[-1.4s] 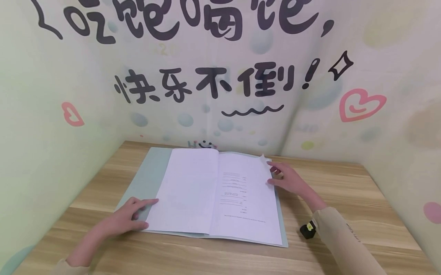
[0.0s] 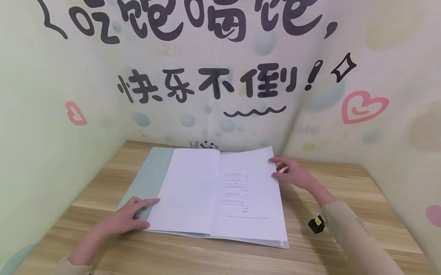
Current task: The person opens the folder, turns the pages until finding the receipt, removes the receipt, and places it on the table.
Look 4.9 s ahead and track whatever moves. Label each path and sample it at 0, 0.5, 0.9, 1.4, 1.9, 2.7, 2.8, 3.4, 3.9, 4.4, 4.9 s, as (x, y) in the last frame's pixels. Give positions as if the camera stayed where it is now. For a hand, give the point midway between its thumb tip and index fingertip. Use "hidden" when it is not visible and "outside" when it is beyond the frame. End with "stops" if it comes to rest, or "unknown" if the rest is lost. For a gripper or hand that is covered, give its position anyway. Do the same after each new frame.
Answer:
white page with short text lines: (248, 194) (249, 189) (241, 184) (231, 184) (214, 186) (189, 186) (187, 188) (184, 191) stops
right hand: (270, 168) (267, 154) (256, 142) (235, 133) (214, 131) (182, 143) (180, 145) (175, 164) (173, 171) (174, 177) (175, 175)

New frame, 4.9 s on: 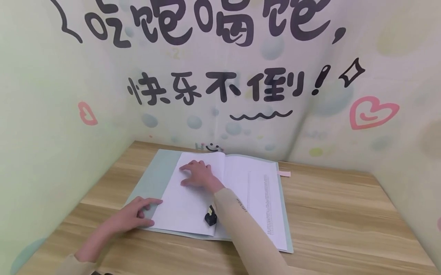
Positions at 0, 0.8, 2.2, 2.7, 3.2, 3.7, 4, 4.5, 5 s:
white page with sideways text: (252, 199) (252, 199) (250, 200) (250, 200) (250, 200) (250, 199) (251, 198) (252, 194) (246, 189)
right hand: (180, 175) (224, 152) (274, 175) (273, 175) (272, 175) (272, 175) (273, 173) (274, 163) (268, 150)

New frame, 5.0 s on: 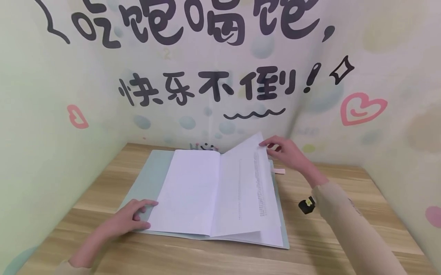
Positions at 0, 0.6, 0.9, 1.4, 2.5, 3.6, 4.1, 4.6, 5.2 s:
white page with sideways text: (241, 188) (230, 185) (221, 185) (196, 189) (183, 193) stops
right hand: (262, 148) (241, 133) (222, 130) (194, 135) (174, 164) (172, 179) (172, 180) (177, 167) (213, 150)

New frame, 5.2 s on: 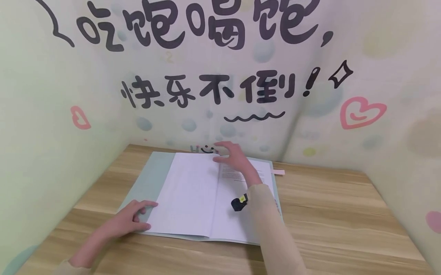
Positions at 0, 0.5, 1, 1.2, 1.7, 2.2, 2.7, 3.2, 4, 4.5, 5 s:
white page with top paragraph: (236, 199) (236, 199) (236, 199) (236, 199) (236, 199) (236, 199) (236, 199) (248, 198) (247, 198) (249, 195) (247, 193)
right hand: (213, 152) (240, 153) (262, 160) (265, 163) (268, 174) (268, 178) (268, 177) (269, 177) (267, 175) (268, 172) (268, 167)

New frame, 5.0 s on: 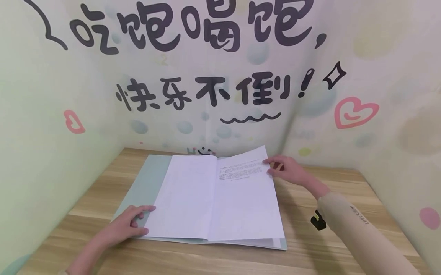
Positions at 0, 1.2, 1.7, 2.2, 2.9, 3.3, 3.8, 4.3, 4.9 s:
white page with top paragraph: (245, 196) (220, 188) (207, 191) (192, 192) (182, 194) (182, 196) stops
right hand: (265, 167) (226, 136) (205, 137) (183, 144) (171, 162) (170, 172) (169, 177) (168, 184) (169, 184)

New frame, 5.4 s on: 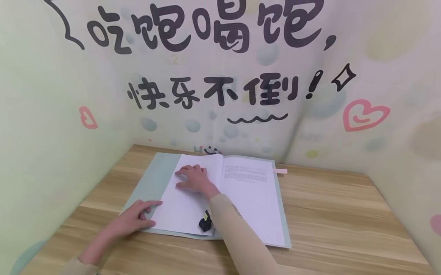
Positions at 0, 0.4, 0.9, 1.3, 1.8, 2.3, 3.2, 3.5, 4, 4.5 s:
right hand: (175, 179) (190, 168) (225, 161) (246, 161) (262, 166) (270, 172) stops

